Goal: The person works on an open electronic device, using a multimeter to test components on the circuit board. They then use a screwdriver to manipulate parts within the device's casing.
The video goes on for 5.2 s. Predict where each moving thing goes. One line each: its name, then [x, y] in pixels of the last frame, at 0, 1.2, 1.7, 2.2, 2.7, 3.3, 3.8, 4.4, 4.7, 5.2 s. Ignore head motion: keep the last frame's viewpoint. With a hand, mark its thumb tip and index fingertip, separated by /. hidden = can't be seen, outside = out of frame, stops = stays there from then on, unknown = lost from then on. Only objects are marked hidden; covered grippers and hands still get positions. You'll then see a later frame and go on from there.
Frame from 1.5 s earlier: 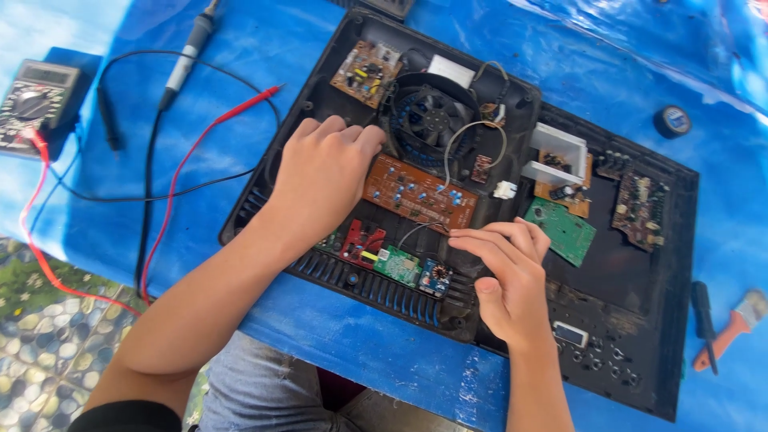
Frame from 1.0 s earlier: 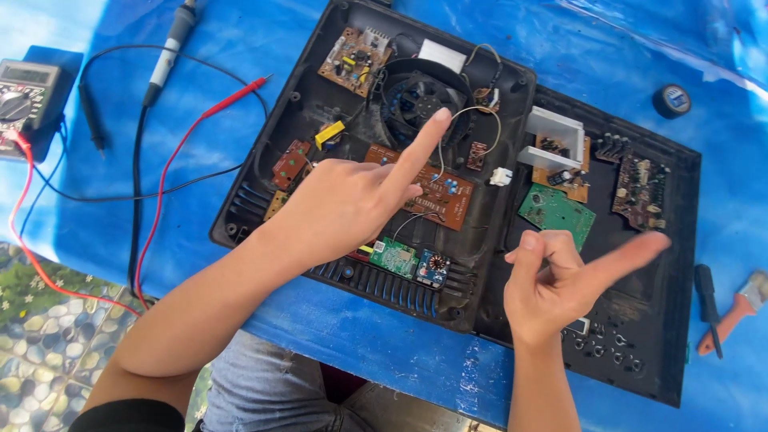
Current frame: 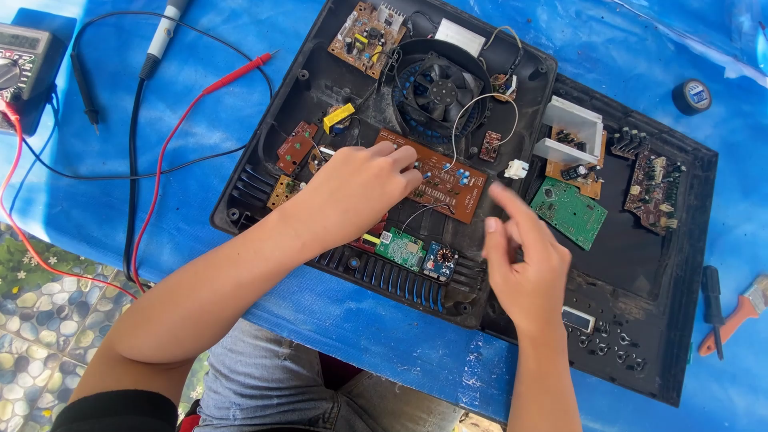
left hand: [389, 181]/[407, 182] [403, 186]/[405, 174] [401, 190]/[410, 171] [388, 182]/[406, 169] [395, 189]/[412, 171] [382, 189]/[413, 174] [395, 188]/[409, 172] [380, 247]/[396, 217] outside [306, 342]/[280, 306]
right hand: [500, 219]/[496, 192] [470, 224]/[456, 221] [466, 227]/[450, 216] [466, 225]/[448, 213] [464, 226]/[448, 215] [461, 231]/[446, 219] [461, 232]/[448, 217] [498, 395]/[487, 371] [476, 409]/[490, 377] [478, 427]/[495, 386]

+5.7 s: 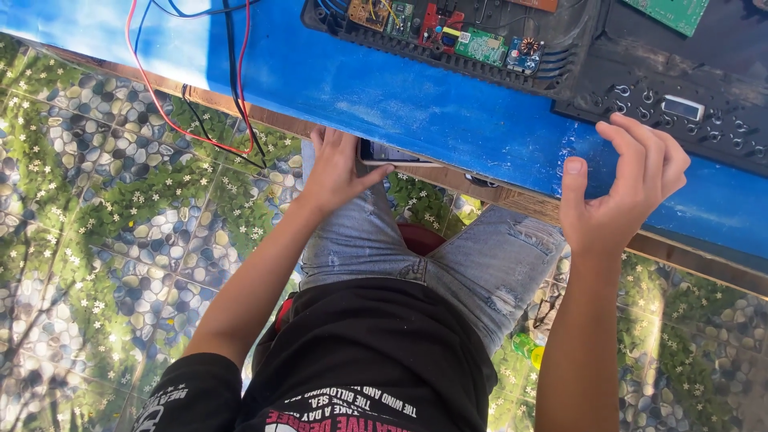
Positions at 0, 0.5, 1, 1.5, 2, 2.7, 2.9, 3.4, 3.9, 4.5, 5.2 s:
left hand: [392, 170]/[360, 155] [384, 170]/[373, 149] [383, 167]/[381, 155] [374, 169]/[363, 133] [375, 162]/[375, 158] [378, 160]/[354, 155] [381, 156]/[352, 160] [367, 187]/[359, 164] [495, 192]/[537, 130] outside outside
right hand: [579, 155]/[595, 128] [578, 157]/[595, 130] [578, 157]/[594, 132] [572, 161]/[593, 133] [571, 159]/[592, 133] [573, 156]/[596, 126] [576, 156]/[599, 124] [617, 166]/[624, 116] [456, 64]/[469, 36] outside outside

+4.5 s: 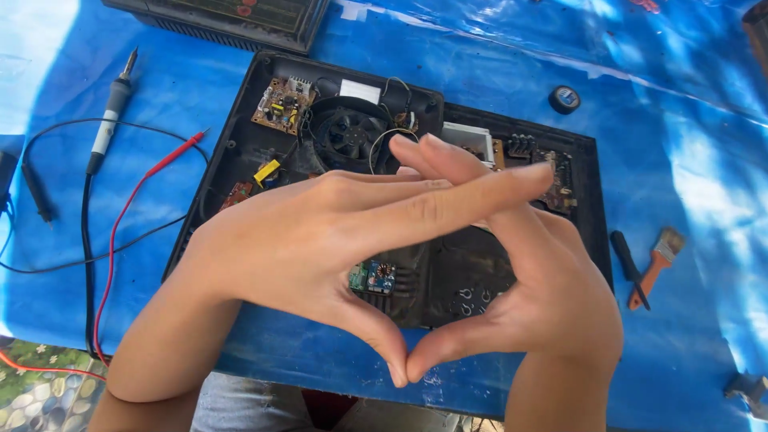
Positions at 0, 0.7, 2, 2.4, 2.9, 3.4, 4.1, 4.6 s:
left hand: [408, 386]/[510, 185] [321, 146]/[365, 118] [276, 123]/[261, 55] [292, 130]/[265, 71] [300, 131]/[272, 58] [306, 137]/[282, 68] [311, 142]/[288, 72] [309, 144]/[307, 54]
right hand: [417, 366]/[434, 146] [465, 182]/[465, 126] [642, 242]/[632, 226] [501, 226]/[510, 211] [477, 240]/[477, 223] [479, 226]/[494, 191] [474, 224]/[496, 189] [476, 236]/[481, 216]

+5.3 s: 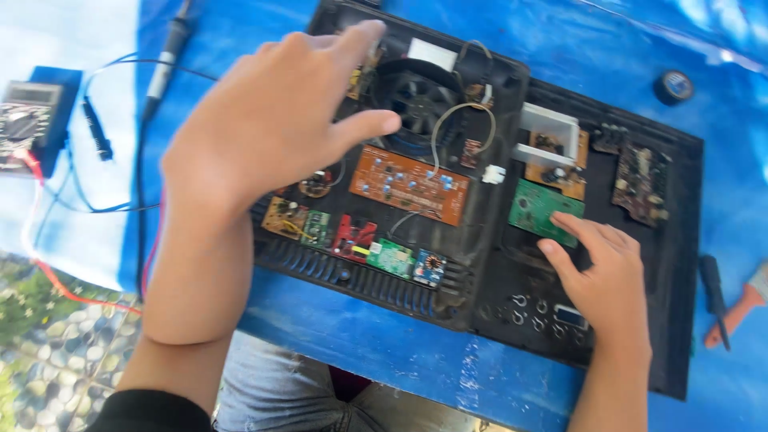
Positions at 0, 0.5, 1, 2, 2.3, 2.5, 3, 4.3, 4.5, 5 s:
red multimeter probe: hidden hidden hidden [255, 48] [259, 66] [261, 81] [264, 88] [253, 100] [265, 101] [265, 101]
black screwdriver: [713, 294] [713, 294] [713, 294] [713, 294] [713, 294] [713, 294] [713, 294] [704, 289] [669, 283] [520, 256]
right hand: [545, 244]/[552, 221] [549, 243]/[554, 223] [554, 243]/[557, 226] [557, 244]/[558, 230] [556, 243]/[557, 230] [550, 245]/[552, 231] [554, 241]/[553, 247] [706, 285]/[720, 282] outside [495, 264]/[543, 240]

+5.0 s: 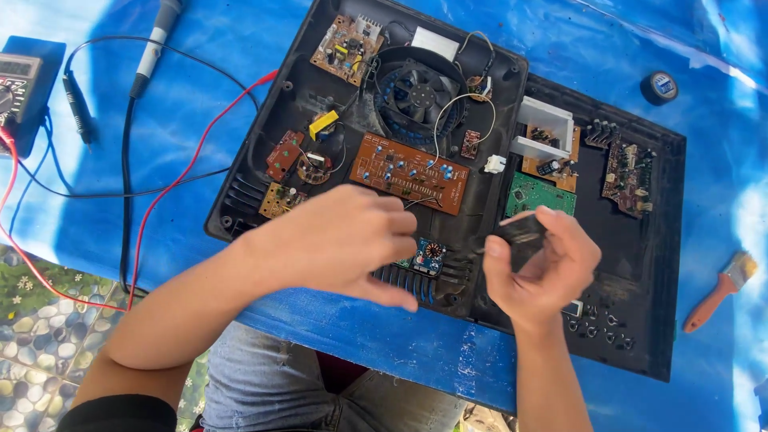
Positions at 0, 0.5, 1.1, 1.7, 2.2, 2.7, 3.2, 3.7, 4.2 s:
black screwdriver: [518, 234] [522, 244] [467, 251] [458, 256] [449, 258] [441, 278] [458, 262] [468, 257] [454, 262]
left hand: [415, 306]/[379, 257] [410, 304]/[385, 253] [403, 275]/[379, 246] [375, 243]/[377, 244] [380, 242]/[377, 243] [380, 245]/[379, 245] [382, 235]/[372, 257] [394, 230]/[382, 256] [381, 236]/[378, 242]
right hand: [495, 242]/[543, 217] [498, 246]/[548, 232] [441, 254]/[481, 245] [443, 259]/[457, 244] [448, 266]/[448, 242] [428, 283]/[441, 257] [451, 276]/[466, 251] [456, 266]/[471, 245] [444, 266]/[445, 242]

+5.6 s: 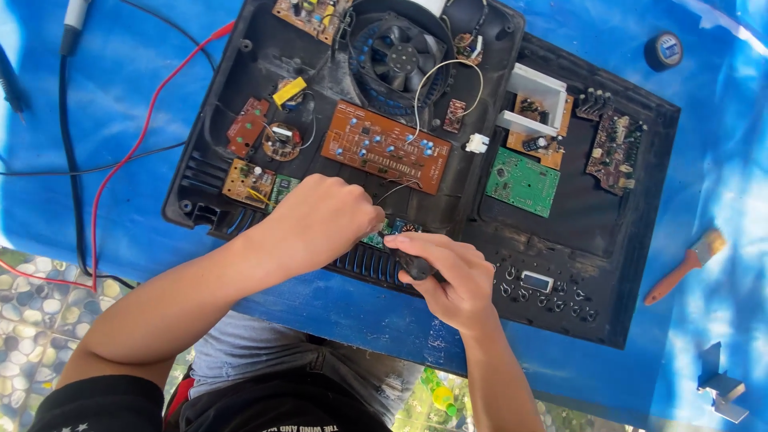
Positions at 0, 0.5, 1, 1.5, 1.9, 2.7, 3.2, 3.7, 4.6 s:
black screwdriver: [410, 260] [409, 278] [494, 253] [442, 136] [436, 125] [410, 174] [424, 177] [575, 198] [492, 76]
left hand: [358, 222]/[355, 225] [359, 220]/[358, 222] [362, 219]/[347, 230] [340, 180]/[367, 161] [344, 179]/[370, 161] [348, 182]/[372, 155] [348, 183]/[370, 154] [349, 181]/[371, 151] [351, 181]/[372, 160]
right hand: [395, 273]/[398, 248] [386, 285]/[407, 263] [483, 264]/[506, 239] [450, 138]/[464, 110] [442, 132]/[448, 104] [393, 197]/[416, 175] [418, 203]/[440, 183] [613, 233]/[605, 216] [492, 64]/[502, 52]

